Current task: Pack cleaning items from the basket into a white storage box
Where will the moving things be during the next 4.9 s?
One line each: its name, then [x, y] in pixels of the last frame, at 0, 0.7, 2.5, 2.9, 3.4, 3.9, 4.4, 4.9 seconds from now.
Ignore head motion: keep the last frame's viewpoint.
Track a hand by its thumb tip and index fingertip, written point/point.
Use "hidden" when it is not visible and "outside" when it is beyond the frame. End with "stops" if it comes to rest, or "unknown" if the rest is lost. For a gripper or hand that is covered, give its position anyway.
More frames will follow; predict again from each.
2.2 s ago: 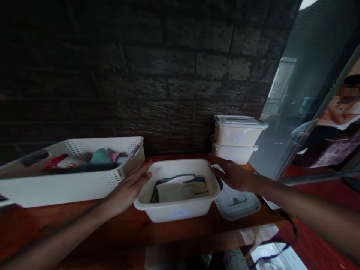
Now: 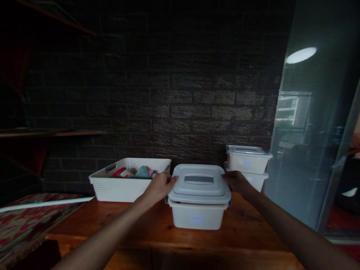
white storage box with gloves inside: [198, 210] [198, 210] [223, 205] [238, 203] [248, 203] stops
grey box lid with handle: [199, 182] [198, 191] [221, 188] [236, 186] [245, 186] stops
left hand: [178, 177]/[172, 188] [179, 186]/[176, 199] [202, 189]/[197, 199] [216, 189]/[211, 196] [223, 192]/[219, 195] [219, 190]/[219, 194] [221, 191]/[220, 195] [223, 190]/[221, 193]
right hand: [221, 176]/[222, 181] [222, 183]/[225, 204] [246, 193]/[246, 196] [257, 188]/[262, 196] [267, 189]/[270, 195] [268, 190]/[271, 196] [269, 191]/[270, 195] unknown

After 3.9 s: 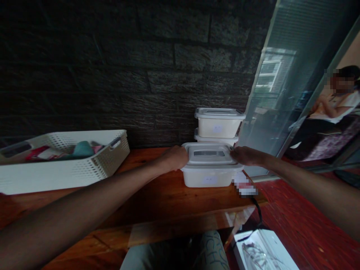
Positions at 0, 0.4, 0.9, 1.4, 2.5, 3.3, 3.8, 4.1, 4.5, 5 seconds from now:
empty white storage box: [219, 124] [219, 124] [219, 124] [219, 124] [213, 121] [129, 96] [129, 170] [132, 172] [132, 181] [136, 181]
grey box lid with handle: [219, 113] [219, 113] [219, 113] [219, 113] [213, 106] [100, 46] [115, 145] [120, 146] [122, 157] [127, 158]
left hand: [180, 162]/[179, 167] [182, 164]/[180, 168] [184, 162]/[182, 166] [189, 130]/[177, 138] [194, 103]/[192, 109] outside/[46, 67] [63, 155]/[82, 153] [64, 155]/[86, 155] [75, 165]/[90, 164] [84, 166]/[95, 162]

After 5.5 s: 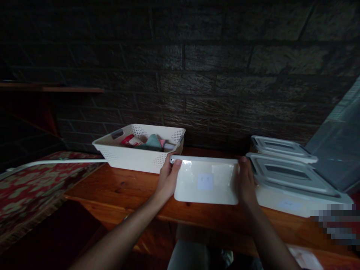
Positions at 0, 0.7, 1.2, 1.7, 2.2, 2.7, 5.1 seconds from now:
empty white storage box: [206, 180] [206, 176] [206, 177] [206, 180] [206, 184] [207, 186] [198, 199]
grey box lid with handle: [206, 158] [205, 157] [205, 157] [205, 159] [206, 162] [208, 167] [200, 179]
left hand: [179, 160]/[181, 156] [180, 157]/[181, 152] [180, 158]/[180, 153] [179, 162]/[179, 154] [176, 169]/[177, 157] [177, 180]/[172, 158] [162, 179]/[162, 193]
right hand: [244, 159]/[237, 157] [243, 157]/[235, 157] [243, 158]/[235, 157] [246, 164]/[238, 159] [247, 171]/[240, 161] [247, 180]/[243, 166] unknown

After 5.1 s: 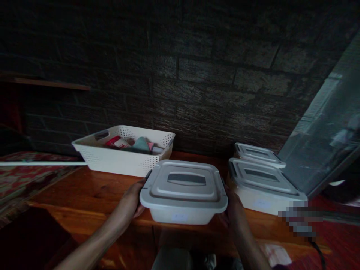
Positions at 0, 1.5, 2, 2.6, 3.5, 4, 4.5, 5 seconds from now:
grey box lid with handle: [186, 182] [192, 176] [244, 151] [281, 155] [270, 173] [268, 177] stops
left hand: [148, 183]/[147, 196] [153, 172]/[155, 176] [200, 143]/[195, 144] [246, 148]/[240, 144] [238, 164]/[235, 166] [193, 131]/[189, 138] [142, 137]/[139, 137] [145, 127]/[143, 128]

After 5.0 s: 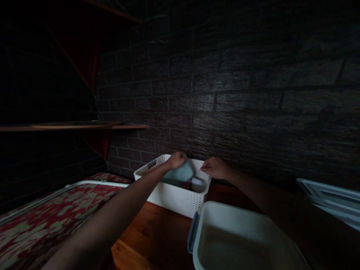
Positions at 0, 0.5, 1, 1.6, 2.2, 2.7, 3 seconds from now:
teal cleaning cloth: [180, 173] [212, 165] [273, 229] [246, 234] [260, 213] [255, 164] [255, 161]
left hand: [189, 157]/[187, 158] [217, 150]/[213, 150] [294, 190]/[279, 192] [288, 163]/[272, 175] [236, 170]/[232, 180] [224, 129]/[221, 143] [227, 116]/[219, 133]
right hand: [200, 171]/[202, 172] [245, 153]/[240, 151] [284, 171]/[277, 150] [299, 196]/[282, 170] [336, 154]/[335, 171] [340, 133]/[331, 149] [352, 112]/[341, 135]

